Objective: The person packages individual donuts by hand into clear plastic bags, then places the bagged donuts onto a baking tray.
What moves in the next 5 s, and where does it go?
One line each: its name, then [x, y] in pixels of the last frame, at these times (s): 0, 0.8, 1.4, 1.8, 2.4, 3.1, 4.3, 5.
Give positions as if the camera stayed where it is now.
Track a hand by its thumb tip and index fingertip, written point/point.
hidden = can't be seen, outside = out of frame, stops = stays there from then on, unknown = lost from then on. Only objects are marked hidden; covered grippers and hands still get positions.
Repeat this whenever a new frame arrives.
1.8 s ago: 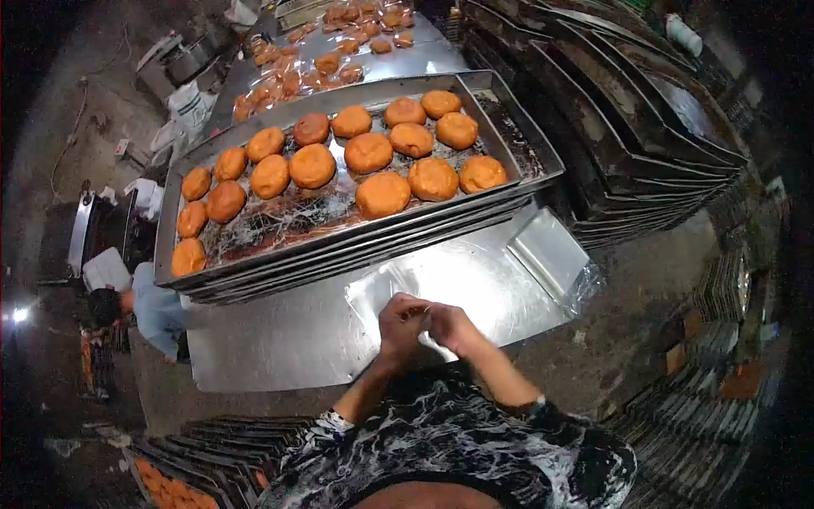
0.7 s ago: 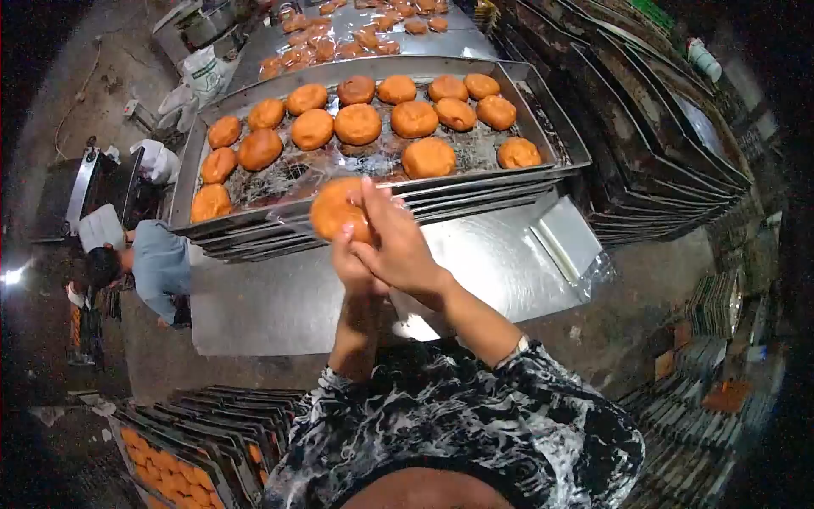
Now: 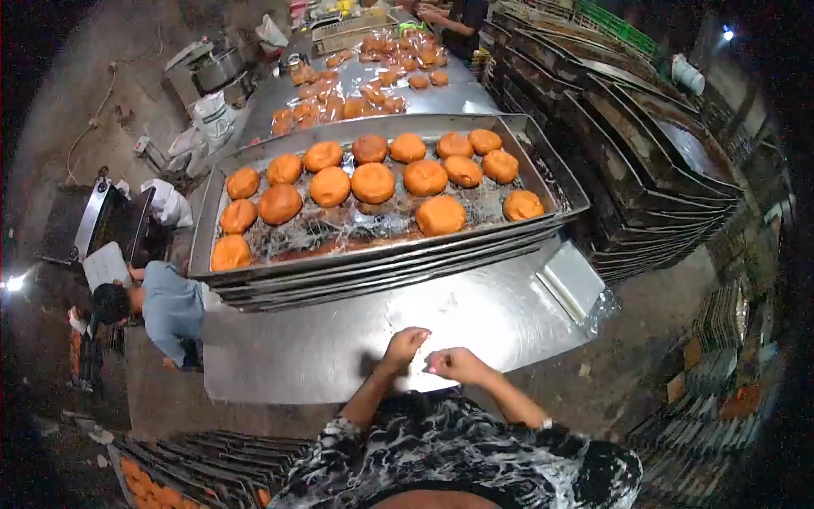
golden donut: [463, 171] [463, 171] [467, 169] [398, 258] [400, 22] hidden hidden hidden
golden donut: [440, 215] [440, 215] [440, 215] [440, 215] [440, 215] [440, 215] [376, 250] [425, 163]
clear plastic bag: [421, 346] [402, 242] [334, 272] [389, 255] [401, 22] hidden hidden hidden
clear plastic bag: hidden hidden hidden hidden [429, 340] [448, 306] [368, 248] [425, 163]
left hand: [426, 335]/[430, 331] [387, 255]/[396, 246] [326, 278]/[317, 260] [416, 291]/[409, 268] [435, 349]/[435, 342] [478, 325]/[479, 321] [429, 305]/[430, 295] [451, 344]/[448, 335]
right hand: [432, 359]/[433, 360] [453, 245]/[451, 217] [458, 163]/[460, 154] [416, 269]/[426, 242] [460, 362]/[457, 356] [486, 286]/[471, 286] [432, 247]/[429, 241] [454, 357]/[452, 352]

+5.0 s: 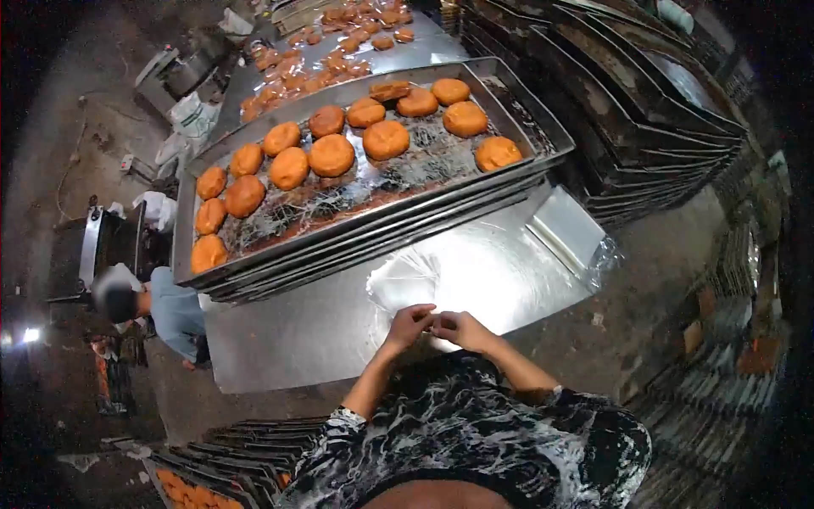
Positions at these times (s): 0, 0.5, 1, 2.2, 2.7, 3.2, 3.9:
golden donut: [450, 90] [450, 90] [450, 90] [392, 105] [326, 240] hidden hidden
clear plastic bag: [417, 300] [425, 301] [443, 279] [246, 285] [316, 234] hidden hidden
clear plastic bag: hidden hidden hidden hidden hidden [412, 298] [440, 249]
left hand: [431, 313]/[429, 303] [439, 316]/[439, 310] [467, 297]/[468, 292] [236, 298]/[234, 281] [326, 258]/[351, 235] [430, 319]/[431, 317] [464, 289]/[459, 279]
right hand: [434, 328]/[432, 322] [436, 332]/[437, 327] [469, 287]/[453, 273] [398, 120]/[396, 110] [347, 274]/[363, 210] [386, 248]/[374, 221] [494, 228]/[470, 228]

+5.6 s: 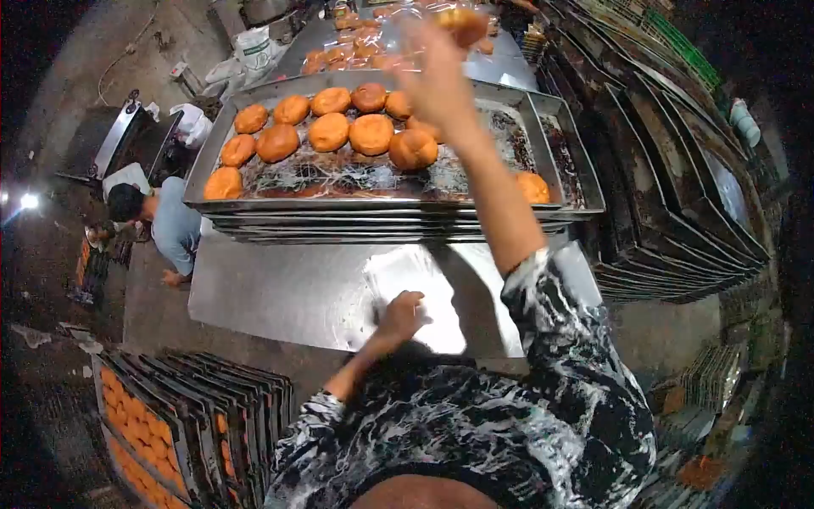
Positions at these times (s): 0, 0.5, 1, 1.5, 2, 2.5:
golden donut: [412, 149] [412, 149] [412, 149] [319, 209] [335, 217] hidden
clear plastic bag: hidden [415, 295] [381, 213] [258, 215] [326, 212] hidden
left hand: [429, 316]/[422, 297] [432, 325]/[431, 317] [369, 236]/[380, 218] [248, 223]/[246, 207] [344, 229]/[364, 217] [377, 300]/[386, 293]
right hand: [399, 72]/[407, 62] [428, 336]/[427, 323] [421, 232]/[393, 218] [329, 222]/[312, 188] [376, 247]/[399, 200] [393, 316]/[394, 304]

